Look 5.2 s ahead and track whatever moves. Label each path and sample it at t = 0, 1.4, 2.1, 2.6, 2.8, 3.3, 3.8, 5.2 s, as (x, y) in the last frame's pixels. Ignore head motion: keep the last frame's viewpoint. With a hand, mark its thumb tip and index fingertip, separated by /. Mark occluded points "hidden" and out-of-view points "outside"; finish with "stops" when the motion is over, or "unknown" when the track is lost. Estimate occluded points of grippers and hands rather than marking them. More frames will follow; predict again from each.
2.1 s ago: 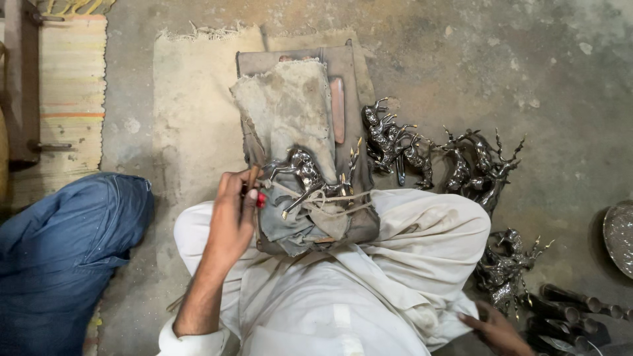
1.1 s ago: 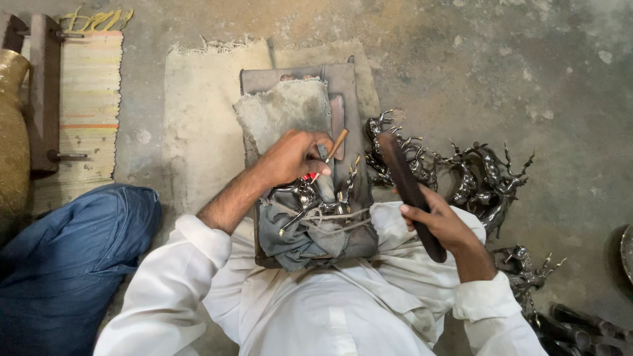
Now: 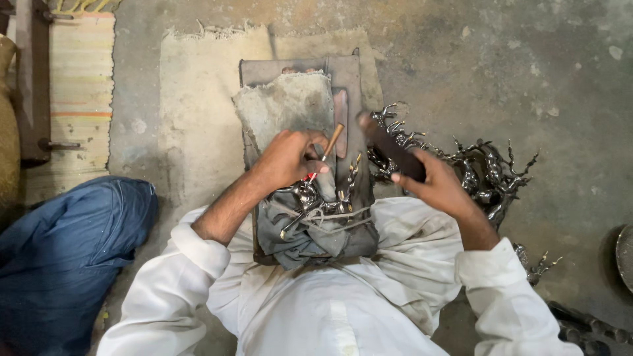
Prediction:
small wooden-handled chisel with red tip: (327, 149) (320, 149) (335, 155) (347, 168) (339, 162) (337, 165) (324, 151) (326, 152)
long dark wooden mallet stick: (404, 158) (388, 108) (420, 137) (415, 175) (422, 175) (409, 178) (401, 135) (399, 126)
left hand: (327, 172)/(328, 149) (326, 168)/(317, 150) (330, 178)/(337, 158) (333, 187)/(344, 172) (332, 183)/(338, 165) (330, 180)/(337, 164) (324, 172)/(320, 152) (326, 173)/(321, 152)
right hand: (394, 179)/(402, 160) (388, 131)/(393, 107) (408, 167)/(409, 147) (406, 197)/(413, 178) (410, 195)/(418, 182) (404, 194)/(412, 171) (390, 159)/(397, 140) (399, 147)/(400, 122)

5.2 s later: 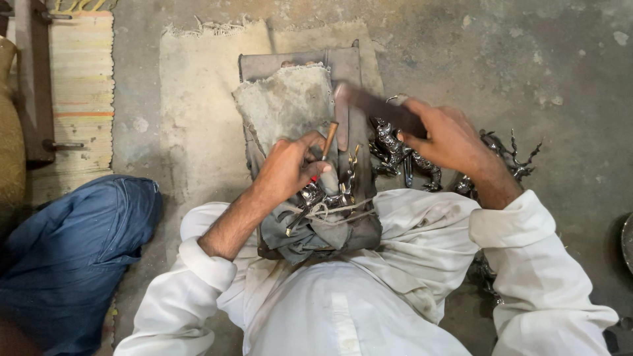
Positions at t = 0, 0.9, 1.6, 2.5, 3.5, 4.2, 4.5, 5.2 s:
small wooden-handled chisel with red tip: (327, 146) (336, 155) (349, 169) (319, 146) (292, 168) (286, 168) (285, 170) (329, 150)
long dark wooden mallet stick: (401, 119) (406, 156) (407, 189) (413, 117) (359, 92) (339, 96) (367, 93) (422, 110)
left hand: (328, 167)/(322, 147) (329, 175)/(333, 155) (335, 187)/(345, 172) (322, 166)/(315, 150) (314, 173)/(293, 174) (307, 173)/(290, 177) (306, 172)/(288, 171) (328, 171)/(327, 150)
right hand: (401, 140)/(402, 114) (405, 171)/(410, 151) (401, 205)/(413, 188) (407, 129)/(400, 105) (365, 102)/(342, 89) (346, 111)/(320, 81) (355, 108)/(328, 93) (404, 136)/(413, 114)

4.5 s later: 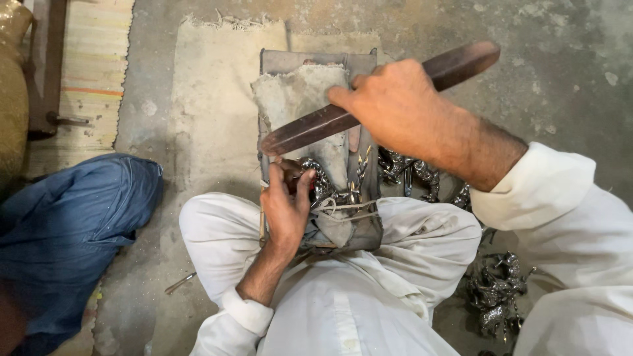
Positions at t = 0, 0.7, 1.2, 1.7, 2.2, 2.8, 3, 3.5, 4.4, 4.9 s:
small wooden-handled chisel with red tip: (290, 167) (335, 151) (325, 150) (305, 152) (295, 159) (295, 158) (296, 157) (292, 142) (324, 152) (292, 146)
long dark wooden mallet stick: (381, 99) (428, 122) (415, 121) (367, 71) (398, 83) (356, 86) (376, 77) (418, 99) (418, 120) (402, 114)
left hand: (310, 171)/(293, 168) (332, 172)/(333, 152) (326, 168)/(320, 152) (315, 167)/(302, 155) (318, 171)/(296, 167) (313, 170)/(295, 165) (317, 167)/(300, 166) (313, 158)/(305, 146) (327, 172)/(323, 153) (313, 161)/(302, 153)
right hand: (367, 112)/(343, 95) (409, 145)/(419, 125) (411, 131)/(401, 108) (371, 89)/(363, 58) (380, 99)/(355, 83) (364, 104)/(339, 75) (363, 92)/(340, 74) (408, 116)/(387, 94) (419, 135)/(412, 109) (400, 129)/(383, 103)

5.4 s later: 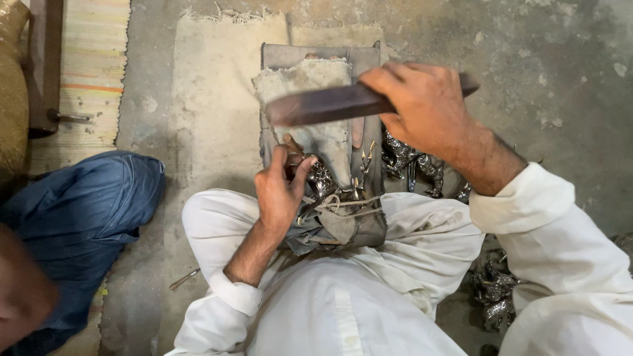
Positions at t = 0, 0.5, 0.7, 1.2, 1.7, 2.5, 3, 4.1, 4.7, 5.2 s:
small wooden-handled chisel with red tip: (295, 149) (309, 144) (319, 140) (332, 146) (332, 148) (335, 152) (292, 142) (320, 142) (334, 146) (342, 149)
long dark wooden mallet stick: (374, 99) (405, 86) (425, 106) (427, 138) (443, 128) (412, 159) (393, 127) (431, 109) (425, 144) (422, 177)
left hand: (313, 159)/(295, 154) (319, 158)/(306, 146) (321, 159)/(315, 140) (328, 164)/(329, 146) (329, 164)/(333, 143) (326, 163)/(334, 143) (306, 156)/(293, 144) (322, 157)/(317, 136) (329, 162)/(333, 142) (333, 166)/(345, 145)
right hand: (381, 114)/(364, 85) (409, 104)/(390, 76) (420, 118)/(403, 92) (426, 149)/(421, 124) (418, 154)/(430, 141) (408, 167)/(414, 148) (393, 137)/(396, 116) (428, 122)/(415, 98) (422, 154)/(422, 131) (419, 189)/(418, 163)

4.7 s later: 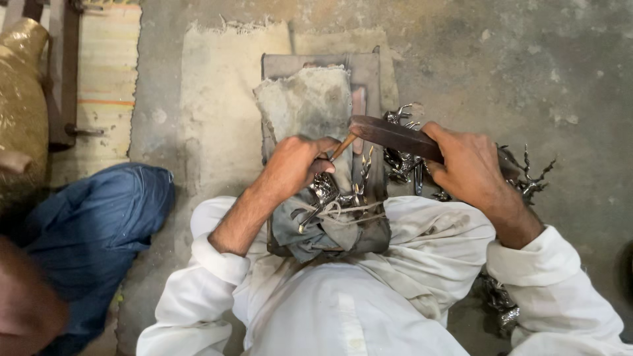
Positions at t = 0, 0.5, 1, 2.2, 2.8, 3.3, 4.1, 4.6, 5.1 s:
small wooden-handled chisel with red tip: (338, 151) (346, 154) (344, 155) (338, 155) (320, 145) (304, 143) (302, 133) (337, 145) (323, 139)
long dark wooden mallet stick: (430, 146) (429, 179) (436, 149) (416, 157) (406, 109) (393, 100) (416, 109) (421, 140) (405, 102)
left hand: (334, 167)/(337, 148) (338, 171)/(349, 150) (335, 169)/(348, 151) (327, 169)/(338, 154) (320, 163)/(318, 143) (315, 159)/(303, 143) (318, 149)/(310, 137) (325, 161)/(337, 143) (323, 156)/(320, 139)
right hand: (427, 157)/(427, 133) (427, 192)/(425, 165) (424, 173)/(429, 155) (416, 164)/(424, 140) (404, 134)/(402, 104) (390, 111)/(368, 83) (410, 126)/(402, 103) (420, 147)/(423, 123) (405, 119)/(409, 93)

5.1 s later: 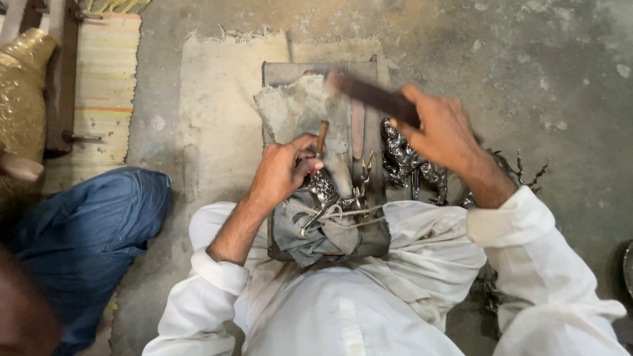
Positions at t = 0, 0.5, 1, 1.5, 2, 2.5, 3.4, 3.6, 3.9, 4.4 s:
small wooden-handled chisel with red tip: (320, 144) (303, 144) (291, 148) (312, 142) (328, 145) (281, 146) (295, 207) (294, 201) (280, 186) (277, 200)
long dark wooden mallet stick: (401, 109) (373, 74) (357, 87) (402, 93) (421, 114) (400, 162) (367, 213) (372, 206) (373, 200) (378, 202)
shiny metal deer figurine: (323, 191) (323, 191) (323, 191) (323, 191) (323, 191) (323, 191) (327, 231) (326, 226) (320, 220) (319, 224)
left hand: (321, 162)/(318, 145) (313, 161)/(302, 147) (307, 159)/(293, 153) (320, 158)/(311, 142) (327, 166)/(327, 145) (297, 159)/(290, 145) (312, 221)/(304, 209) (309, 213)/(299, 205) (292, 193)/(287, 181) (291, 209)/(282, 195)
right hand: (401, 125)/(404, 100) (374, 93)/(364, 65) (369, 102)/(345, 80) (397, 104)/(375, 81) (413, 124)/(411, 104) (382, 177)/(387, 159) (356, 229)/(369, 217) (355, 225)/(361, 213) (356, 219)/(361, 208) (357, 228)/(365, 211)

